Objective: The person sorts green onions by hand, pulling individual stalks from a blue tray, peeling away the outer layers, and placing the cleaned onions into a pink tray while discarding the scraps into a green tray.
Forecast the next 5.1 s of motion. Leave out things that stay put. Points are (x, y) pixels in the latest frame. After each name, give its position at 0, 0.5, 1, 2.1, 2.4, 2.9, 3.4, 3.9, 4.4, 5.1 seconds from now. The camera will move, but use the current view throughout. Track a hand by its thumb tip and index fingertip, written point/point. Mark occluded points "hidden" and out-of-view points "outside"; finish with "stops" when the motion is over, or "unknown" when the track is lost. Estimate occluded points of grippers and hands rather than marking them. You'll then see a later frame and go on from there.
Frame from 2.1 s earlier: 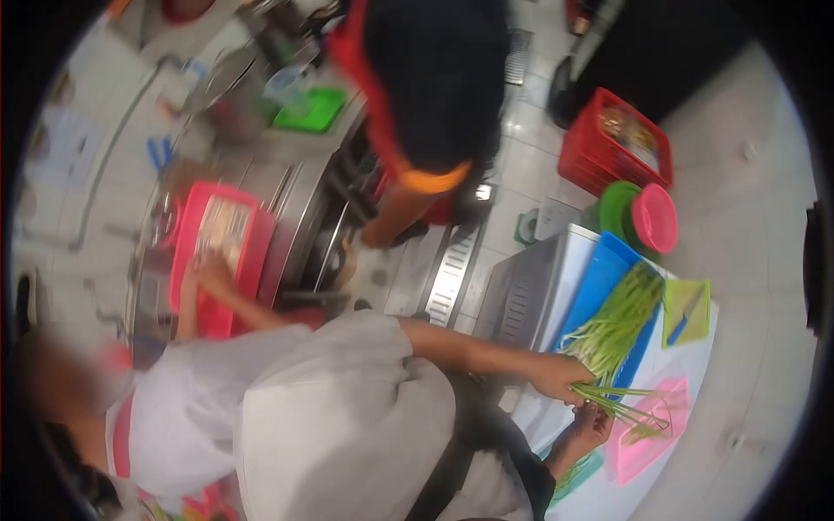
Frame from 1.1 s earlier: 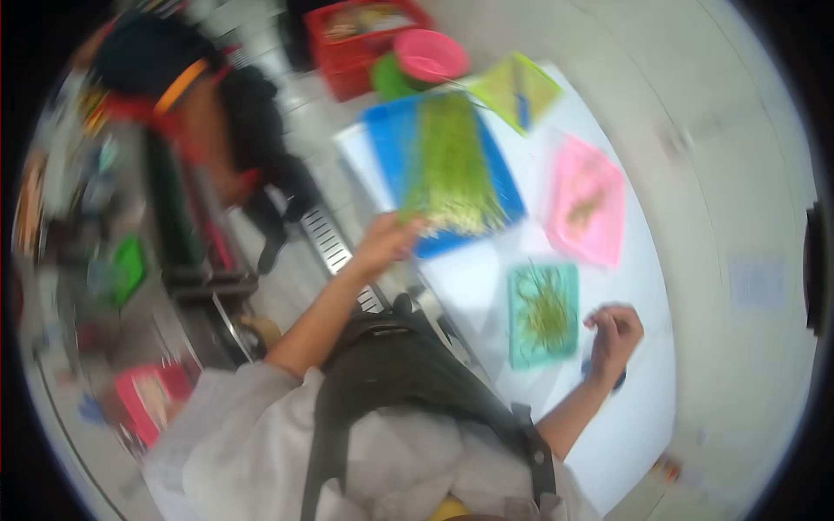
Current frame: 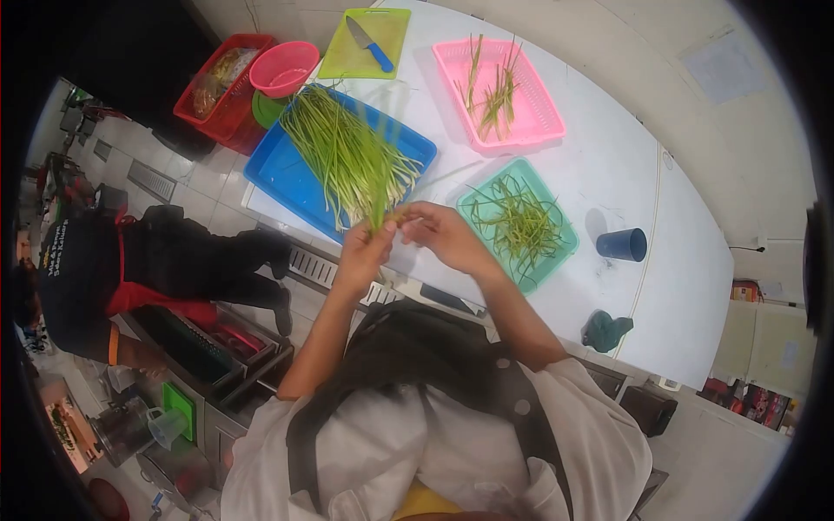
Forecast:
small bunch of green onions: (379, 206) (323, 219) (327, 227) (346, 229) (371, 247) (293, 218) (316, 217) (323, 225) (335, 233) (323, 228)
left hand: (391, 223)/(399, 229) (344, 228)/(349, 222) (357, 228)/(342, 236) (376, 244)/(375, 240) (377, 263)/(372, 260) (314, 212)/(323, 214) (327, 204)/(339, 193) (334, 216)/(344, 207) (358, 230)/(361, 229) (332, 222)/(346, 219)
right hand: (404, 228)/(397, 221) (416, 191)/(415, 182) (357, 270)/(359, 271) (390, 224)/(387, 227) (402, 256)/(406, 257) (472, 216)/(470, 189) (422, 185)/(413, 193) (430, 151)/(434, 132) (365, 241)/(362, 236) (366, 224)/(367, 224)

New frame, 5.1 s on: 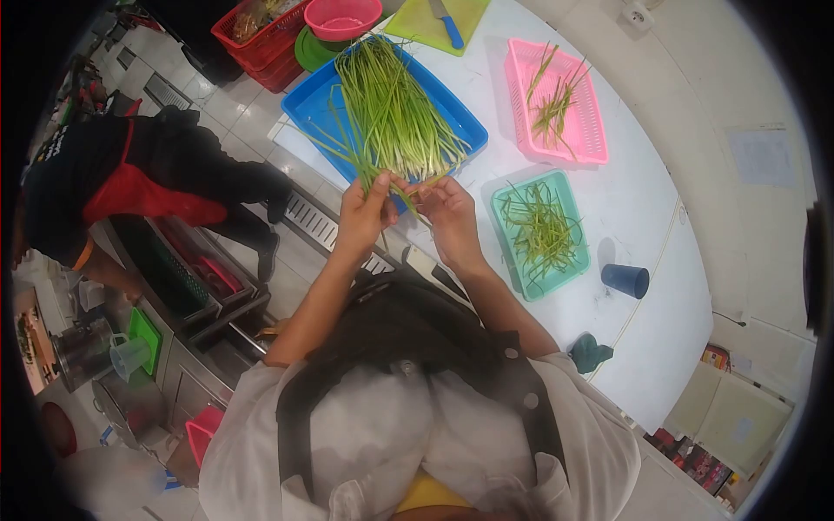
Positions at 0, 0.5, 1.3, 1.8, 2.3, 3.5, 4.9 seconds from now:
small bunch of green onions: (371, 180) (374, 194) (362, 199) (362, 207) (360, 207) (371, 203) (407, 188)
left hand: (386, 175)/(398, 178) (411, 205)/(409, 194) (373, 217)/(373, 209) (375, 224)/(373, 215) (381, 222)/(387, 219) (385, 210)/(395, 215) (428, 198)/(432, 182)
right hand: (420, 188)/(419, 188) (417, 193)/(428, 186) (381, 197)/(393, 169) (386, 205)/(397, 165) (413, 184)/(443, 137) (417, 192)/(452, 134) (540, 230)/(541, 215)

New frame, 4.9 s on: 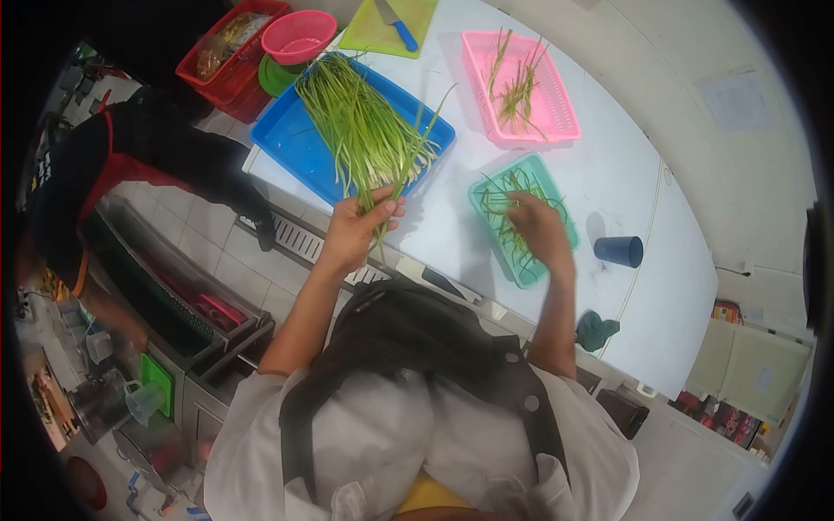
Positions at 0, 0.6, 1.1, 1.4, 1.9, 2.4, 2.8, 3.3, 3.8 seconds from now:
small bunch of green onions: (371, 198) (371, 210) (373, 216) (360, 220) (364, 222) (363, 221) (353, 222) (293, 196) (398, 228)
left hand: (392, 204)/(395, 188) (395, 216)/(391, 200) (383, 212)/(387, 210) (378, 214)/(375, 213) (386, 223)/(386, 212) (378, 215)/(381, 209) (353, 205)/(356, 204) (291, 187)/(297, 181) (413, 235)/(417, 231)
right hand: (513, 215)/(512, 200) (402, 208)/(400, 203) (395, 203)/(393, 206) (393, 199)/(394, 202) (402, 192)/(404, 183) (393, 203)/(394, 187) (389, 208)/(388, 199) (498, 236)/(494, 226) (456, 183)/(447, 177)

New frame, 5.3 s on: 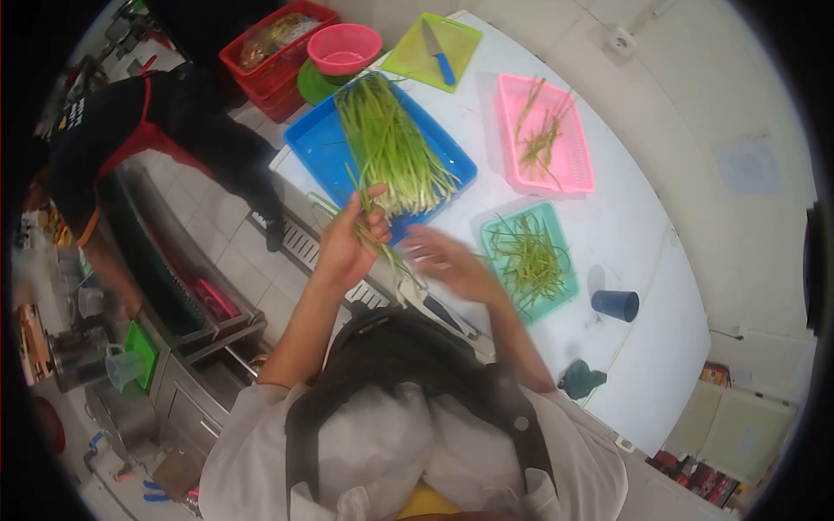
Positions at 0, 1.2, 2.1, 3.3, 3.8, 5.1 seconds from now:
small bunch of green onions: (366, 231) (377, 231) (400, 232) (427, 253) (427, 260) (374, 253)
left hand: (354, 193)/(383, 188) (335, 202)/(354, 205) (393, 239)/(393, 234) (438, 268)/(445, 269) (439, 269)/(438, 280) (425, 248)/(434, 244)
right hand: (418, 270)/(412, 232) (384, 252)/(381, 239) (411, 226)/(414, 225) (463, 250)/(455, 235) (469, 255)/(464, 247) (452, 241)/(447, 237)

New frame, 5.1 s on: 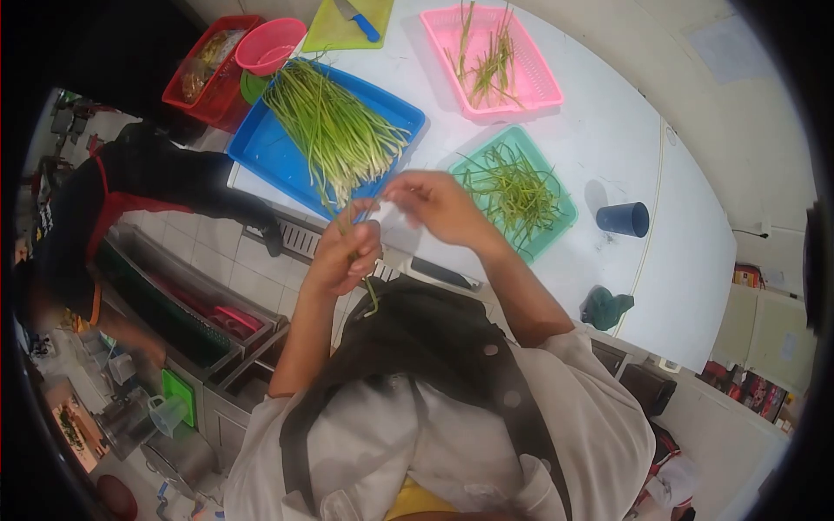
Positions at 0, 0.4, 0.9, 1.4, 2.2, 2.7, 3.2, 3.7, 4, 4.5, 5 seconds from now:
small bunch of green onions: (349, 232) (333, 243) (397, 188) (514, 68) stops
single green onion stalk: hidden hidden hidden hidden hidden (302, 141) (360, 131) (420, 136) (416, 135) (428, 141) (443, 150)
left hand: (361, 220)/(374, 212) (313, 208)/(333, 202) (347, 174)/(366, 156) (287, 230)/(292, 224) (243, 256)/(248, 251) (247, 236)/(257, 225) (356, 133)/(362, 131) (417, 149)/(421, 153) (415, 142)/(419, 152) (428, 158)/(430, 161) (431, 165)/(439, 170)
right hand: (393, 202)/(388, 199) (518, 171)/(508, 166) (395, 204)/(383, 192) (419, 204)/(413, 193) (299, 191)/(298, 176) (306, 153)/(308, 132) (381, 162)/(380, 152) (426, 137)/(423, 139) (432, 132)/(429, 137) (432, 156)/(432, 150) (536, 193)/(541, 188)

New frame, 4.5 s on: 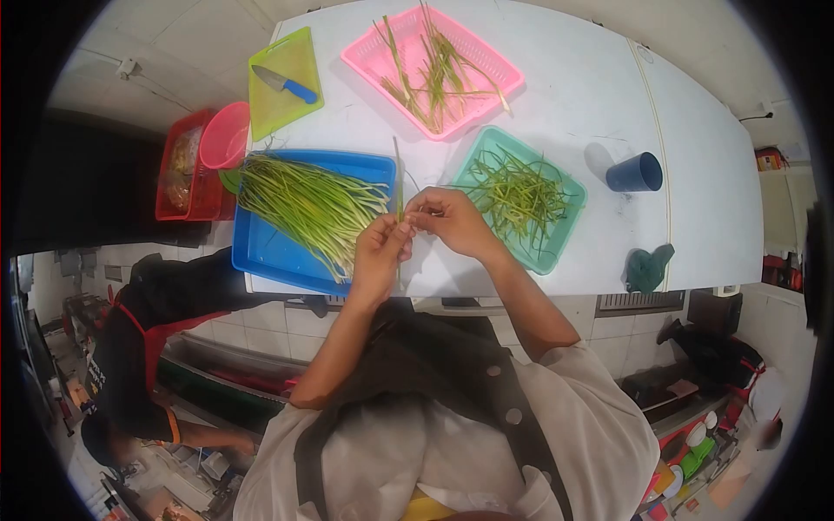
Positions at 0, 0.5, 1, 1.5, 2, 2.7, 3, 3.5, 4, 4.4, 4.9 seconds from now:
single green onion stalk: (399, 206) (416, 208) (441, 243) (406, 210) (405, 207) hidden hidden hidden hidden hidden hidden
long leafy green onion: hidden hidden hidden hidden hidden hidden (289, 215) (270, 226) (252, 241) (265, 228) (269, 236)
left hand: (406, 225)/(409, 224) (411, 231)/(422, 229) (437, 250)/(436, 241) (395, 231)/(403, 224) (378, 210)/(366, 188) (332, 299)/(337, 278) (286, 276)/(299, 262) (279, 248)/(290, 239) (256, 240)/(264, 230) (275, 250)/(280, 244) (281, 254)/(288, 253)
right hand: (409, 220)/(407, 212) (533, 197)/(536, 188) (453, 251)/(455, 245) (536, 183)/(536, 168) (418, 218)/(408, 207) (332, 238)/(325, 221) (300, 214)/(298, 205) (316, 279)/(319, 274) (319, 264)/(315, 258) (303, 269)/(304, 261) (299, 260)/(299, 264)

